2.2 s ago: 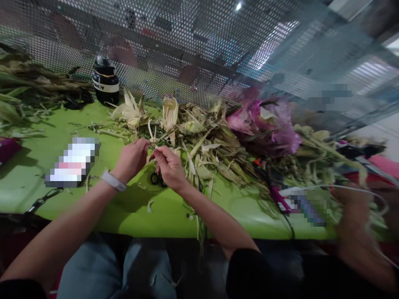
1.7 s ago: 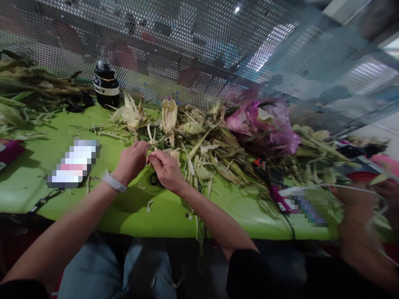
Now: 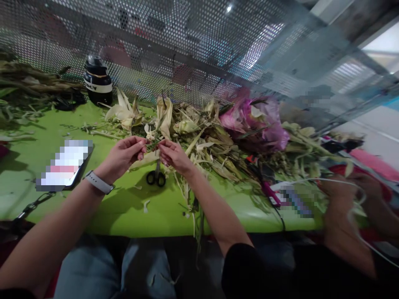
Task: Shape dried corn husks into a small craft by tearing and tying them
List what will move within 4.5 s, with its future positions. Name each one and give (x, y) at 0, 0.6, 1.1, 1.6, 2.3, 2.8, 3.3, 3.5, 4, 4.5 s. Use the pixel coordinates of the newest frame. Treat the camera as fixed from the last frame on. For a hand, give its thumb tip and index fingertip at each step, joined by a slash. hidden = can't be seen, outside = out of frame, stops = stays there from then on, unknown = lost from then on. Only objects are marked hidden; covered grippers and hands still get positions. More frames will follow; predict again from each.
small knotted corn husk strip craft: (153, 144) (147, 147) (143, 140) (153, 142) (147, 146) (138, 136) (145, 140) (151, 145) (150, 149) (152, 150)
left hand: (149, 144)/(146, 146) (144, 144)/(142, 146) (136, 136)/(136, 136) (150, 145)/(147, 147) (142, 140)/(142, 141) (134, 137)/(135, 138) (143, 144)/(143, 145) (148, 147)/(147, 149) (150, 149)/(151, 149) (151, 152)/(152, 151)
right hand: (158, 147)/(157, 150) (149, 152)/(147, 157) (151, 156)/(149, 145) (159, 146)/(158, 144) (151, 147)/(153, 149) (149, 156)/(153, 139) (153, 155)/(150, 159) (156, 148)/(157, 154) (149, 159)/(153, 151) (152, 155)/(152, 158)

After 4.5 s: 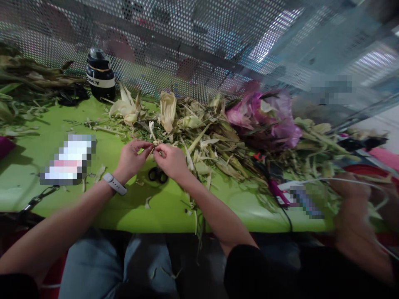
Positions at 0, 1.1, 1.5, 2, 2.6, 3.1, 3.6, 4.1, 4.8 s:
small knotted corn husk strip craft: (154, 145) (156, 147) (160, 153) (161, 161) (168, 167) (169, 171) stops
left hand: (153, 147)/(153, 147) (154, 150)/(153, 149) (158, 160)/(161, 158) (162, 168)/(160, 169) (167, 172)/(163, 173) (171, 178)/(170, 179) (171, 174)/(167, 174) (172, 177)/(166, 178) (171, 170)/(165, 176)
right hand: (154, 151)/(154, 154) (158, 148)/(159, 152) (161, 149)/(163, 153) (161, 155)/(162, 158) (172, 162)/(172, 163) (170, 163)/(169, 164) (178, 167)/(174, 166) (168, 160)/(167, 159) (179, 164)/(177, 163)

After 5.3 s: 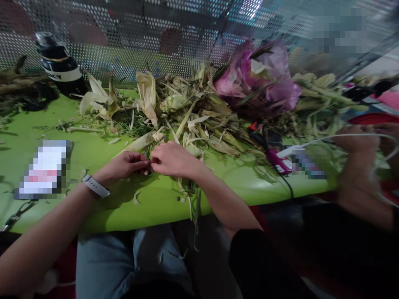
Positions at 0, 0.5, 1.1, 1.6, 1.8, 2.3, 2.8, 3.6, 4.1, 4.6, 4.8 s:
small knotted corn husk strip craft: (150, 166) (150, 168) (150, 167) (149, 167) (150, 165) (149, 165) (150, 158) stops
left hand: (153, 165)/(147, 171) (151, 165)/(149, 170) (149, 165)/(148, 167) (150, 167)/(148, 167) (149, 167)/(147, 163) (147, 166)/(148, 160) (146, 162)/(149, 159) (147, 159)/(148, 156) stops
right hand: (154, 164)/(157, 166) (156, 166)/(157, 169) (156, 169)/(156, 171) (157, 170)/(157, 170) (154, 168)/(152, 160) (155, 168)/(153, 162) (154, 163)/(151, 158) (152, 158)/(150, 156) stops

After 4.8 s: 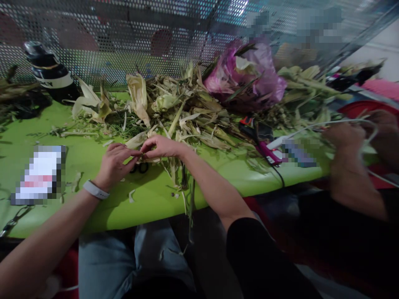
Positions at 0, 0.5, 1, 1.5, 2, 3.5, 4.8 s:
left hand: (139, 157)/(141, 154) (138, 156)/(141, 151) (139, 157)/(141, 153) (140, 157)/(142, 154) (140, 153)/(137, 160) (136, 160)/(139, 158) (135, 151)/(130, 158)
right hand: (146, 157)/(141, 156) (151, 152)/(147, 153) (156, 154)/(156, 153) (148, 162)/(151, 159) (147, 156)/(151, 158) (132, 152)/(140, 154) (132, 147)/(140, 152)

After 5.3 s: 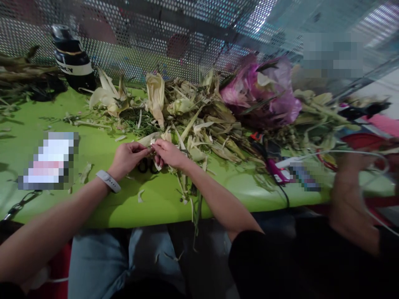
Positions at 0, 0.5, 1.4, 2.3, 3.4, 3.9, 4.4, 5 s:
left hand: (152, 150)/(148, 155) (151, 155)/(152, 158) (150, 155)/(149, 159) (150, 160)/(151, 159) (147, 149)/(145, 152) (150, 145)/(145, 148) (150, 150)/(147, 152) (149, 139)/(150, 160)
right hand: (150, 146)/(154, 152) (146, 146)/(154, 155) (153, 161)/(152, 153) (154, 155)/(153, 156) (177, 159)/(178, 162) (169, 126)/(172, 134) (162, 134)/(170, 138) (162, 134)/(166, 138)

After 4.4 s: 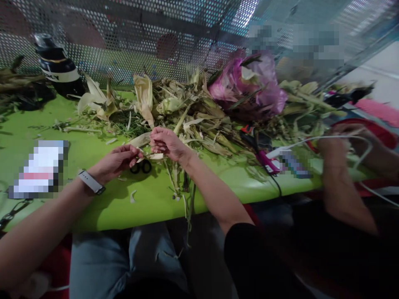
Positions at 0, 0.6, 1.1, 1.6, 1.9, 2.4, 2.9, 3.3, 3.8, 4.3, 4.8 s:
small knotted corn husk strip craft: (147, 155) (145, 148) (138, 148) (128, 141) (128, 141) (137, 141) (138, 144) (137, 146) (139, 144) (140, 144) (139, 138)
left hand: (139, 151)/(136, 153) (137, 141)/(141, 161) (139, 149)/(139, 150) (127, 138)/(124, 140) (127, 138)/(123, 139) (134, 145)/(134, 143) (139, 152)/(142, 156) (138, 152)/(141, 159) (137, 151)/(140, 160) (139, 151)/(141, 160) (129, 140)/(131, 147)
right hand: (148, 135)/(158, 138) (148, 135)/(152, 138) (131, 201)/(137, 200) (127, 193)/(129, 191) (160, 137)/(156, 139) (140, 138)/(141, 145) (141, 139)/(142, 144) (138, 139)/(140, 144) (139, 137)/(141, 143) (139, 137)/(142, 142) (142, 136)/(144, 137)

